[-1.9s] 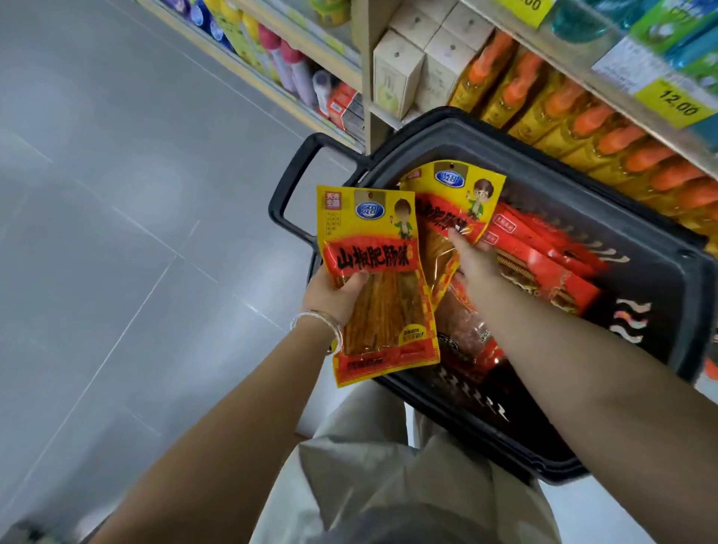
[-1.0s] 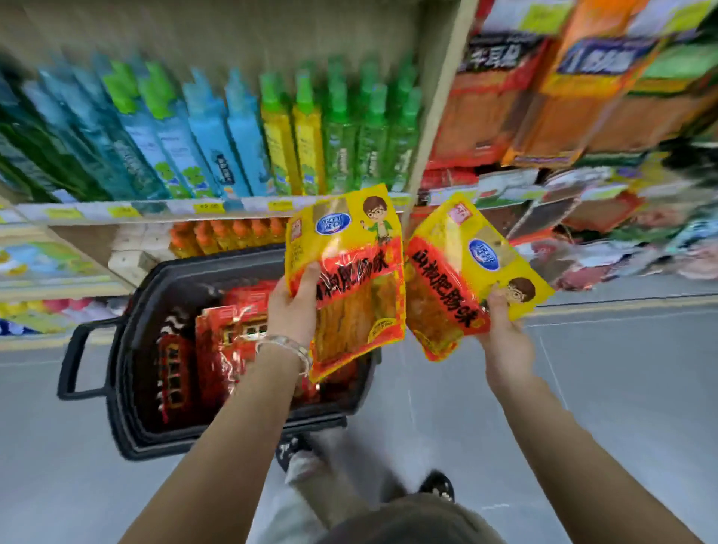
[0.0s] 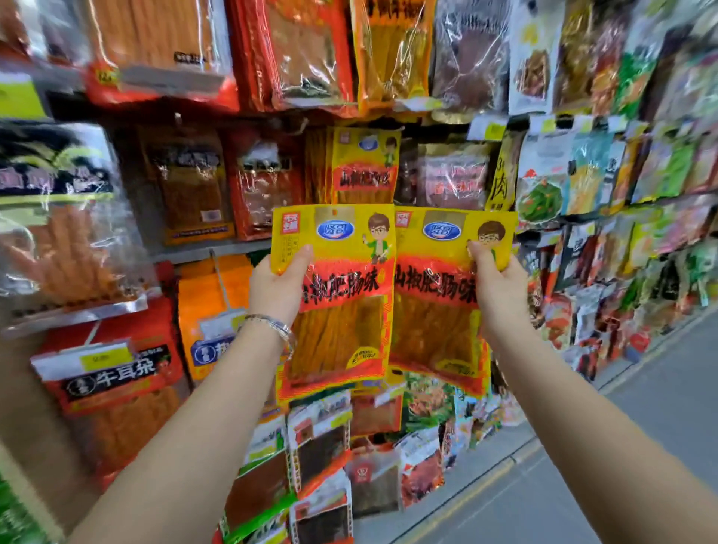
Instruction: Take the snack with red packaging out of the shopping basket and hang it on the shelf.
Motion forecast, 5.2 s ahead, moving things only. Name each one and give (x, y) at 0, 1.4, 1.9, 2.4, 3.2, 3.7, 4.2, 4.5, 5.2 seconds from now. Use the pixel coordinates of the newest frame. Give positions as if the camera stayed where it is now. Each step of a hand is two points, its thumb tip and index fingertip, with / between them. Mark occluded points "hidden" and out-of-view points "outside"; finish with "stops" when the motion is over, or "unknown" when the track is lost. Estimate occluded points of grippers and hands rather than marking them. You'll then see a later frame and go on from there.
yellow snack packet: (334, 301) (389, 200) (415, 197) (422, 191) (414, 187) (394, 190) (382, 182) (395, 196) hidden
yellow snack packet: (447, 297) (398, 195) (418, 126) (418, 126) (418, 126) (418, 126) (418, 126) (418, 126) hidden
left hand: (309, 243)/(306, 254) (358, 156)/(359, 162) (388, 154)/(388, 160) (397, 140)/(389, 103) (395, 151)/(389, 105) (373, 213)/(365, 176) (370, 222)/(365, 197) (364, 274)/(370, 265) outside
right hand: (470, 240)/(463, 246) (411, 141)/(397, 151) (432, 139)/(421, 148) (424, 126)/(425, 132) (413, 135)/(415, 141) (401, 208)/(404, 181) (389, 228)/(387, 212) (400, 274)/(400, 263) outside

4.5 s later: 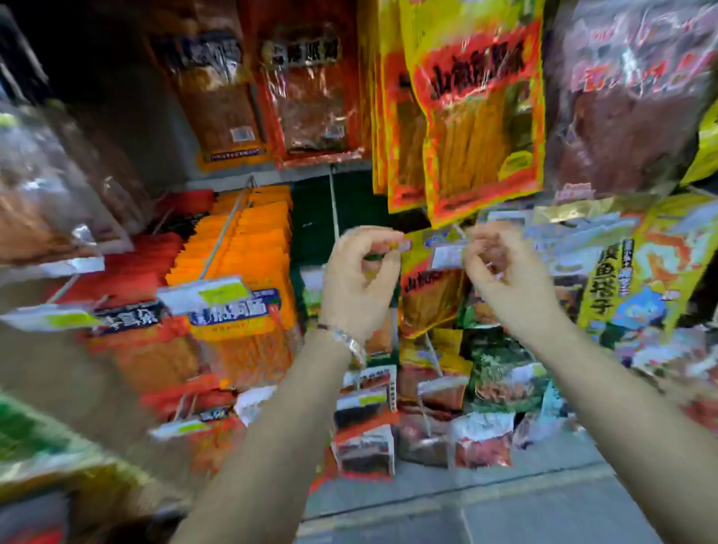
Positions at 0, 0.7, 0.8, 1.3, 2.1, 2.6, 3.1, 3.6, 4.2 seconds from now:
left hand: (391, 251)/(402, 237) outside outside outside outside outside outside outside outside
right hand: (464, 252)/(465, 235) outside outside outside outside outside outside outside outside

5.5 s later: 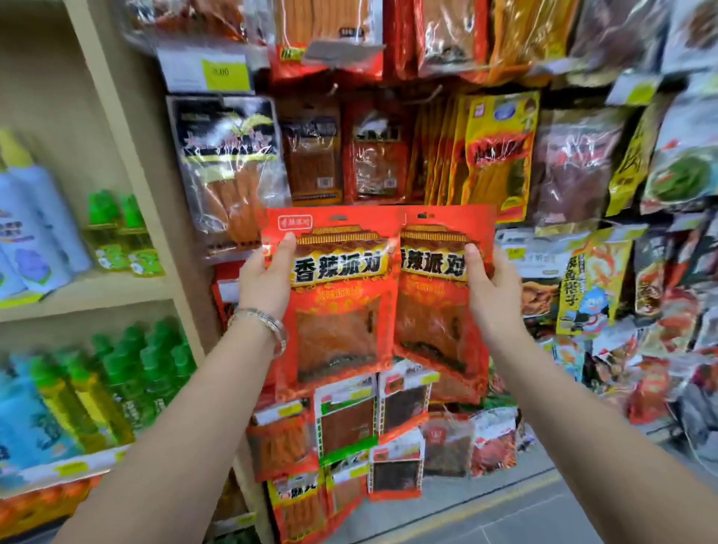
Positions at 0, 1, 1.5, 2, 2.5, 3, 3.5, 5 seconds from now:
red snack packet: (334, 297) (397, 178) (409, 176) (448, 164) (458, 149) (450, 153) (426, 154) hidden
red snack packet: (438, 297) (460, 159) (457, 133) hidden hidden hidden hidden hidden
left hand: (289, 231)/(282, 236) (359, 128)/(362, 140) (369, 127)/(373, 136) (405, 120)/(401, 124) (420, 101)/(431, 57) (417, 121)/(420, 71) (388, 191)/(381, 152) outside
right hand: (470, 244)/(460, 251) (471, 111)/(467, 122) (456, 133)/(460, 127) (468, 107)/(464, 111) (471, 85)/(472, 92) (462, 99)/(467, 102) (425, 188)/(428, 159) outside

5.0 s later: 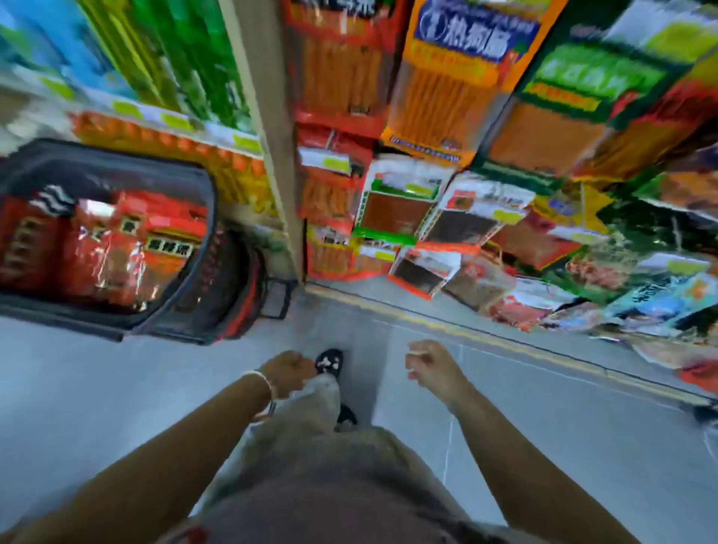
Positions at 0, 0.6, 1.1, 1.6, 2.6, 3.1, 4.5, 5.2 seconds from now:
red snack packet: (160, 256) (160, 256) (160, 256) (185, 269) (65, 264) (71, 262) (312, 170) outside
red snack packet: hidden hidden hidden hidden (175, 260) (185, 263) (465, 256) outside
left hand: (308, 361)/(306, 362) (155, 431)/(162, 434) (27, 305)/(44, 303) (65, 261)/(72, 257) (47, 259)/(45, 259) (57, 258)/(53, 259) (295, 116)/(294, 122) outside
right hand: (411, 361)/(408, 356) (293, 372)/(293, 376) (127, 275)/(123, 273) (184, 262)/(216, 274) (168, 242)/(189, 246) (176, 259)/(223, 260) (504, 242)/(481, 255) outside

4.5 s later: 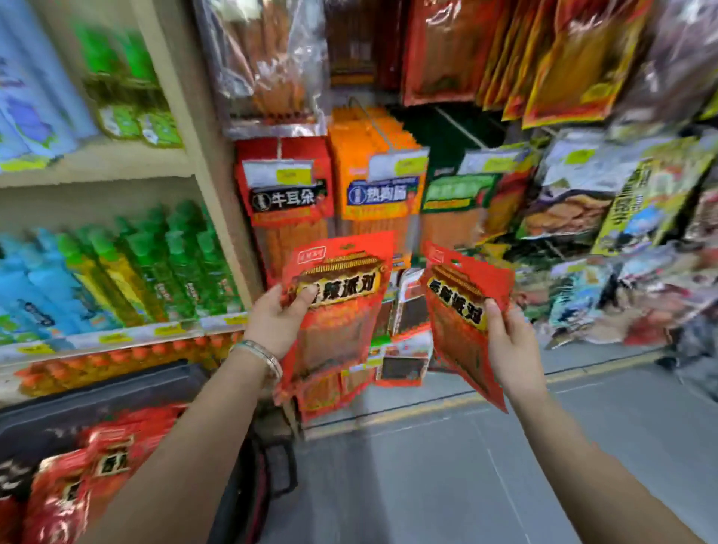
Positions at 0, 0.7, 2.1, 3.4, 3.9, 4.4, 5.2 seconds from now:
red snack packet: (334, 314) (439, 122) (464, 44) (534, 10) (485, 23) (452, 12) hidden
red snack packet: (467, 323) (575, 93) outside hidden hidden hidden hidden
left hand: (313, 284)/(311, 288) (412, 33)/(413, 62) outside outside (444, 73)/(443, 19) (425, 62)/(405, 28) (388, 473)/(397, 473)
right hand: (486, 302)/(477, 317) (635, 20)/(617, 49) outside outside (496, 54)/(511, 7) (466, 38)/(469, 7) (458, 398)/(450, 397)

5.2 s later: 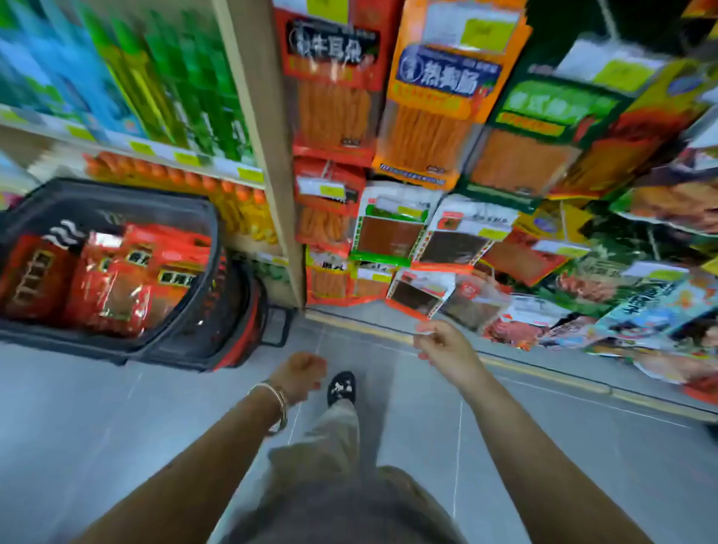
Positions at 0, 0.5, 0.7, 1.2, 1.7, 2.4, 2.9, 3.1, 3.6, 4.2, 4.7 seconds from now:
red snack packet: (168, 292) (168, 292) (168, 292) (168, 292) (189, 296) (112, 274) (67, 289) (77, 306) (73, 299) (57, 199) (176, 179)
red snack packet: hidden hidden hidden hidden hidden (120, 233) (165, 275) (192, 289) (186, 289) (149, 230) (308, 251)
left hand: (319, 369)/(324, 372) (157, 492)/(159, 497) (77, 457)/(91, 448) (65, 315)/(78, 309) (88, 299)/(92, 291) (76, 284)/(75, 281) (56, 269)/(51, 277) (57, 288)/(49, 292) (59, 282)/(51, 281) (24, 201)/(45, 218) (132, 127)/(150, 131)
right hand: (419, 340)/(413, 336) (299, 438)/(299, 449) (233, 387)/(233, 395) (152, 283)/(166, 283) (183, 288)/(208, 303) (133, 253)/(140, 262) (158, 263)/(172, 274) (178, 290)/(208, 297) (178, 293)/(204, 294) (144, 233)/(139, 233) (332, 238)/(320, 247)

